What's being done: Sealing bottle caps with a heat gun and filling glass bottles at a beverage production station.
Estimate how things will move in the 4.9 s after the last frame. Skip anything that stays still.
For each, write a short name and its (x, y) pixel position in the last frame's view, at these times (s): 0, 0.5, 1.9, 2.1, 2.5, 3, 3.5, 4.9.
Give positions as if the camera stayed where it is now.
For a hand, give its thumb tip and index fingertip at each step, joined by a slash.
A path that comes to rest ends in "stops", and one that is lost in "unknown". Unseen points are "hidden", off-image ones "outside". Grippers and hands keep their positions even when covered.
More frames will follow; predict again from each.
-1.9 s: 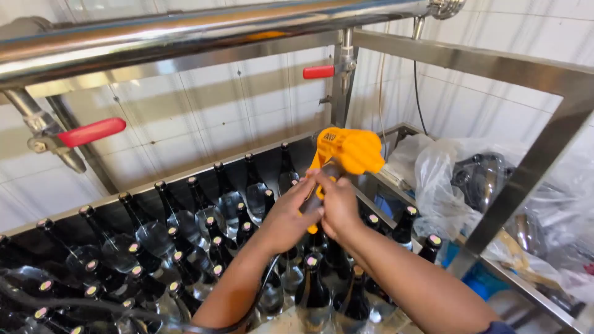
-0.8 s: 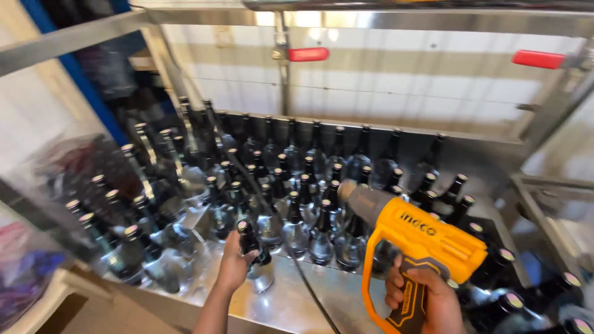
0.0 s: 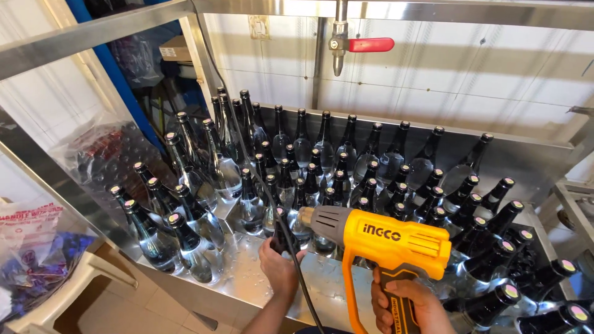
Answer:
yellow heat gun: (388, 243) (384, 239) outside outside outside (451, 275) (410, 255) outside
glass bottle with black neck sleeve: (286, 245) (287, 247) hidden hidden hidden (237, 230) stops
glass bottle with black neck sleeve: (543, 325) (543, 325) (543, 325) (543, 325) (467, 302) (318, 240) (310, 244) hidden
left hand: (307, 247)/(271, 239) (315, 244)/(279, 238) (258, 242)/(256, 226) unknown
right hand: (386, 282)/(376, 277) (379, 276)/(370, 273) outside/(549, 319) outside outside (444, 313)/(432, 309) (405, 298)/(394, 293) outside

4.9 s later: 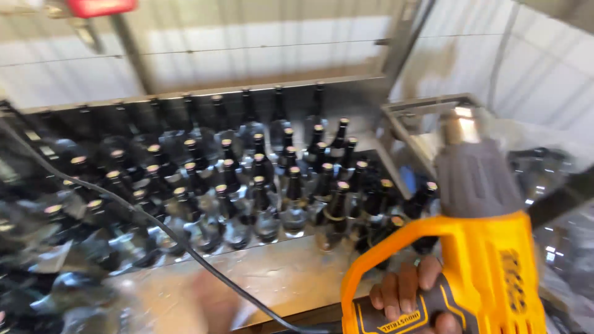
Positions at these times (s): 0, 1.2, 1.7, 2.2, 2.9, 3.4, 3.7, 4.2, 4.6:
yellow heat gun: (487, 264) (301, 229) (269, 235) (261, 244) (411, 248) (458, 271) (462, 277) (412, 301) (397, 315)
glass bottle with black neck sleeve: (376, 249) (175, 267) (174, 264) (171, 268) (102, 287) stops
right hand: (442, 311)/(420, 284) (306, 266)/(295, 270) (272, 282)/(263, 283) (261, 287)/(255, 288) (384, 314)/(368, 291) (416, 321)/(405, 299) (422, 325)/(405, 301) (382, 333)/(366, 324) outside

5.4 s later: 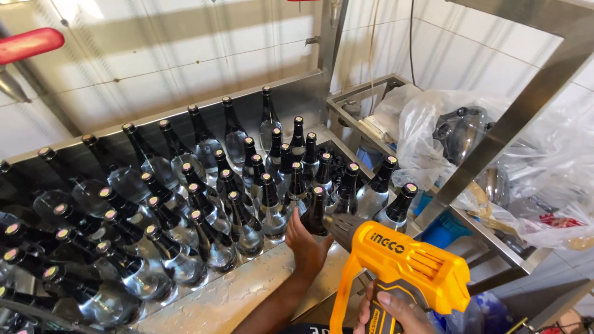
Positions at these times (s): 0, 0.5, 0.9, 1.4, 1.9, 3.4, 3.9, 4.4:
yellow heat gun: (399, 260) (434, 219) (445, 226) (456, 255) (437, 257) (437, 216) (467, 249) (501, 286)
glass bottle with black neck sleeve: (316, 221) (240, 270) hidden hidden hidden (142, 317) hidden hidden
glass bottle with black neck sleeve: (343, 197) (346, 198) (349, 199) (351, 201) (342, 202) outside hidden hidden
left hand: (338, 232)/(299, 209) (254, 265)/(234, 255) (187, 299)/(143, 311) (361, 210)/(341, 176) (341, 201)/(339, 176) outside (295, 282)/(267, 264) (401, 230)/(392, 209)
right hand: (379, 289)/(368, 293) (434, 276)/(411, 265) (426, 274)/(405, 262) (428, 291)/(412, 284) (408, 280)/(393, 276) (438, 270)/(418, 256) unknown

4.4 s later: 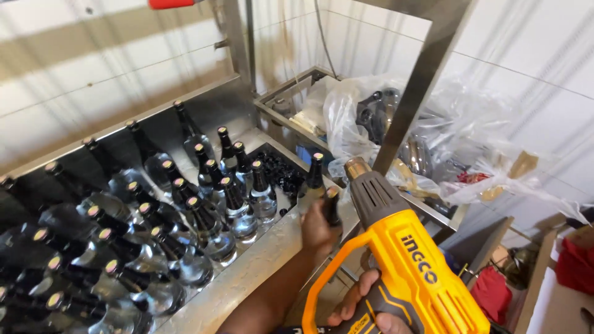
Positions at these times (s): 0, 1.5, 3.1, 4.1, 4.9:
yellow heat gun: (413, 264) (303, 264) (373, 231) (328, 259) (337, 231)
glass bottle with black neck sleeve: (329, 218) (202, 287) hidden hidden outside
glass bottle with black neck sleeve: (312, 186) (312, 186) (271, 235) (233, 248) outside
left hand: (339, 221)/(328, 203) (215, 270)/(197, 258) (275, 227)/(280, 218) (249, 243)/(235, 239) outside
right hand: (379, 313)/(363, 291) (297, 313)/(288, 316) (357, 268)/(338, 264) (324, 298)/(310, 309) (326, 245)/(315, 253)

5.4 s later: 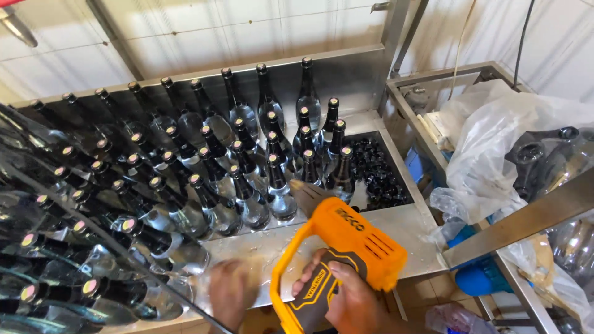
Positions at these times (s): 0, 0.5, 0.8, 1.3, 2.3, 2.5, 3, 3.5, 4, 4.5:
yellow heat gun: (353, 237) (360, 231) (345, 218) (361, 205) (357, 131) (347, 139) (354, 114) (338, 128) (346, 99) (337, 113)
left hand: (241, 271)/(239, 262) (280, 165)/(270, 169) (253, 170)/(284, 163) (290, 171)/(272, 171) (274, 159)/(281, 151) (266, 163)/(274, 146) (277, 156)/(279, 151) (277, 151)/(281, 140) (275, 118)/(268, 124) (268, 132)/(279, 120)
right hand: (331, 261)/(317, 263) (336, 253)/(326, 253) (326, 243)/(314, 245) (332, 236)/(325, 225) (340, 152)/(333, 161) (332, 159)/(327, 168) (346, 133)/(336, 140) (329, 147)/(321, 158) (333, 116)/(325, 123) (321, 130)/(319, 146)

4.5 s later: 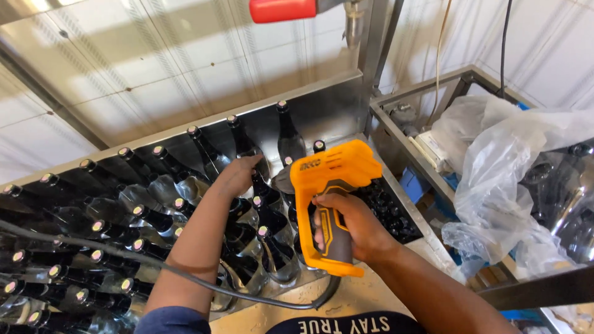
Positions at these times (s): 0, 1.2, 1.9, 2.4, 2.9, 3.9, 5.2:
yellow heat gun: (329, 173) (397, 176) (371, 174) (367, 182) (396, 166) (418, 172) (417, 180)
left hand: (251, 179)/(261, 163) (268, 151)/(263, 161) (289, 141)/(279, 168) (289, 158)/(293, 153) (296, 148)/(280, 165) (301, 151)/(288, 160) (330, 134)/(309, 151)
right hand: (315, 196)/(315, 215) (383, 204)/(370, 202) (354, 203)/(346, 201) (349, 205)/(341, 225) (376, 197)/(364, 192) (392, 204)/(383, 194) (396, 199)/(384, 193)

